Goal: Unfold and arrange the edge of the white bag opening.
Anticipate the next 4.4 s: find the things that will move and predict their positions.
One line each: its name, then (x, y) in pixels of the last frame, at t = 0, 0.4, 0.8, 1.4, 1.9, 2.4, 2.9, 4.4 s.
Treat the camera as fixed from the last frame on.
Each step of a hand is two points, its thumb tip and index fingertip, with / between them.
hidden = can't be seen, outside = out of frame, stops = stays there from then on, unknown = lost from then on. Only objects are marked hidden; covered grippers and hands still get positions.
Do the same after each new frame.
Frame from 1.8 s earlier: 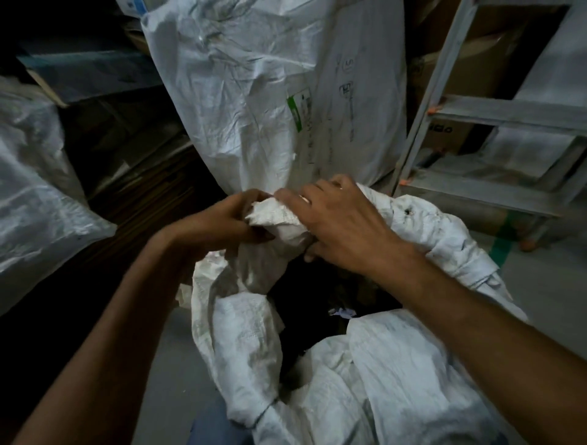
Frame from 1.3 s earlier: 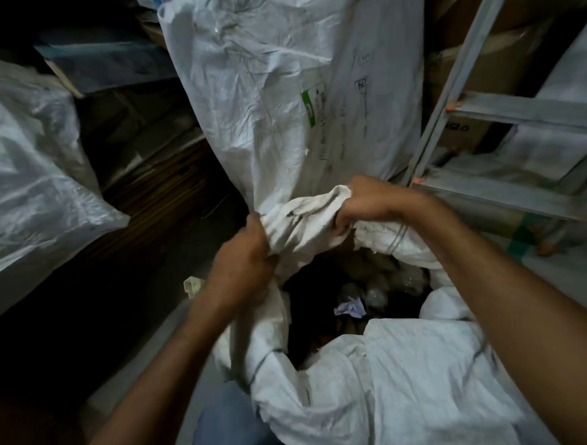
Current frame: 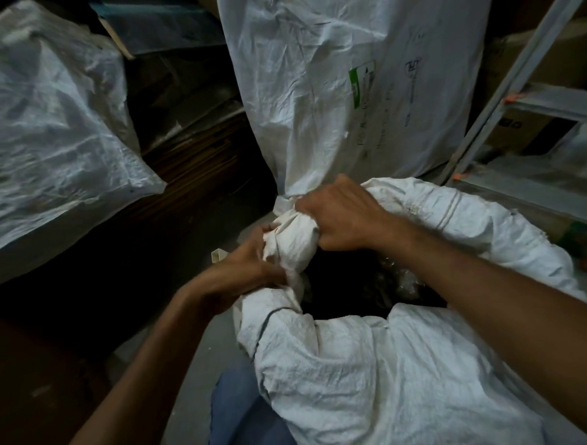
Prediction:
white woven sack of brown straps: (399, 321) (392, 320) (391, 321) (385, 330) (401, 370) (381, 388) (388, 401) outside
left hand: (293, 278)/(282, 220) (294, 271)/(274, 249) (278, 291)/(269, 268) (290, 307)/(265, 256) (315, 349)/(309, 277) (298, 366)/(299, 369) outside/(373, 360) outside
right hand: (317, 226)/(308, 214) (315, 230)/(304, 211) (313, 241)/(288, 218) (308, 244)/(288, 214) (365, 359)/(351, 345) (372, 429)/(365, 372) (419, 399)/(412, 404) outside

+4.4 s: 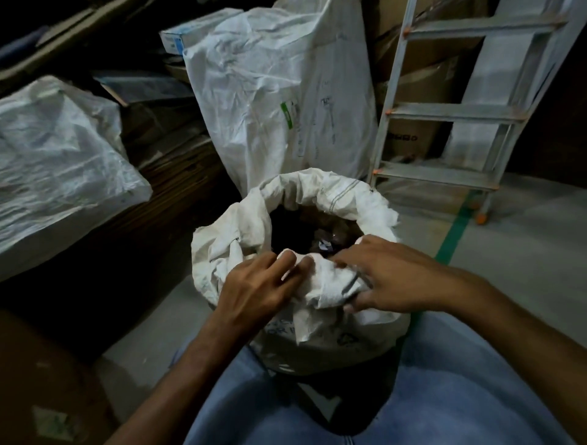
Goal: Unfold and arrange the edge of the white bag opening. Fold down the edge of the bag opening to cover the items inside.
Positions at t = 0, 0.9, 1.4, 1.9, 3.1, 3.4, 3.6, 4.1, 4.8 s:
white woven sack of brown straps: (303, 271) (303, 274) (317, 251) (309, 245) (312, 238) (310, 243) (314, 239) (305, 234) (298, 225)
left hand: (294, 269)/(306, 249) (293, 279)/(304, 263) (308, 244)/(314, 223) (340, 281)/(335, 245) (305, 223)/(281, 202) (278, 241)/(264, 242) (252, 215)/(253, 213) (233, 214)/(234, 213) (238, 201)/(219, 190)
right hand: (349, 298)/(338, 266) (352, 303)/(330, 262) (374, 209)/(371, 210) (374, 251)/(367, 255) (387, 285)/(354, 255) (317, 228)/(292, 206) (286, 217)/(264, 201) (263, 189)/(266, 186) (243, 203)/(248, 203)

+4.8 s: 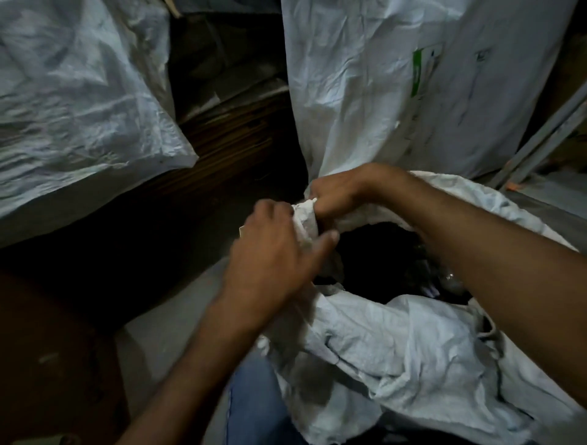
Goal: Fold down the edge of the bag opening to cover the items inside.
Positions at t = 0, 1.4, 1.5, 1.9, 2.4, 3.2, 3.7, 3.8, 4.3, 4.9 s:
white woven sack of brown straps: (413, 312) (399, 302) (395, 300) (395, 291) (395, 288) (414, 279) (413, 275) (412, 279) (420, 275) (439, 283)
left hand: (322, 242)/(294, 208) (306, 229)/(307, 233) (304, 228)/(304, 236) (342, 202)/(320, 199) (373, 206)/(367, 165) (431, 193)/(429, 164) (452, 189)/(473, 151) (464, 203)/(497, 169) (489, 180)/(461, 184) (520, 230)/(514, 221)
right hand: (323, 231)/(329, 227) (363, 237)/(344, 189) (369, 216)/(353, 189) (366, 200)/(360, 167) (399, 189)/(403, 186) (453, 160)/(467, 187) (503, 212)/(505, 215) (502, 223)/(503, 224) (486, 254)/(542, 227) (569, 246)/outside

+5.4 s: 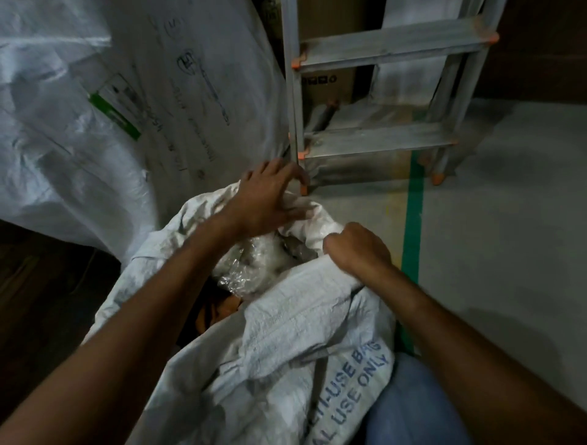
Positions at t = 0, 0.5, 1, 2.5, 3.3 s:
white woven sack of brown straps: (252, 321) (243, 365) (237, 413) (244, 410) (244, 431)
left hand: (316, 219)/(305, 194) (302, 359)/(303, 332) outside/(321, 414) outside outside
right hand: (326, 242)/(340, 241) (334, 274)/(335, 212) (355, 393)/(350, 374) outside/(271, 425) outside

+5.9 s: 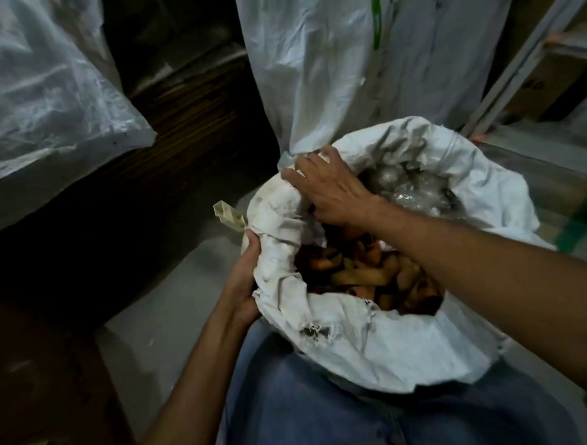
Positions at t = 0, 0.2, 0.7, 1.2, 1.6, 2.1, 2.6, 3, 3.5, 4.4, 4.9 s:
white woven sack of brown straps: (390, 261) (391, 254) (386, 233) (381, 231) (382, 216) (387, 214) (387, 216) (383, 223) (371, 224) (386, 235) (385, 245)
left hand: (259, 236)/(287, 259) (270, 191)/(258, 190) (284, 195)/(285, 177) (313, 179)/(296, 153) (295, 148)/(295, 144) (349, 126)/(339, 127) (398, 122)/(392, 120) (406, 122)/(390, 134) (459, 141)/(446, 145) (546, 284)/(505, 266) (463, 322)/(481, 287)
right hand: (322, 204)/(297, 178) (301, 178)/(301, 175) (329, 183)/(318, 148) (321, 160)/(322, 145) (354, 117)/(356, 112) (364, 124)/(374, 121) (411, 114)/(420, 134) (454, 150)/(467, 149) (459, 181)/(491, 164) (492, 188)/(495, 196) (486, 244)/(512, 233)

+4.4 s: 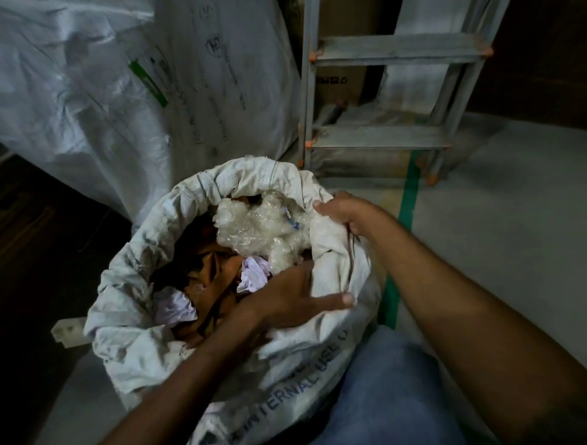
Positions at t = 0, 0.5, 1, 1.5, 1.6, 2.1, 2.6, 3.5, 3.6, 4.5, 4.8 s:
white woven sack of brown straps: (234, 294) (233, 307) (238, 324) (236, 325) (238, 321) (232, 339) (233, 326) (232, 323) (232, 319) (246, 308) (249, 299)
left hand: (355, 294)/(334, 280) (322, 348)/(323, 309) (277, 361)/(284, 340) (247, 429)/(249, 345) (247, 437)/(255, 361) (232, 400)/(238, 378) (214, 436)/(225, 360) (172, 344)/(131, 346) (160, 337)/(145, 342) (136, 312)/(84, 301) (138, 305)/(123, 305)
right hand: (314, 203)/(325, 204) (320, 261)/(338, 239) (336, 318)/(289, 295) (335, 340)/(318, 339) (332, 354)/(314, 346) (291, 351)/(276, 356) (298, 382)/(286, 374) (256, 403)/(237, 399) (257, 402)/(236, 402) (136, 288)/(118, 280) (158, 277)/(132, 246)

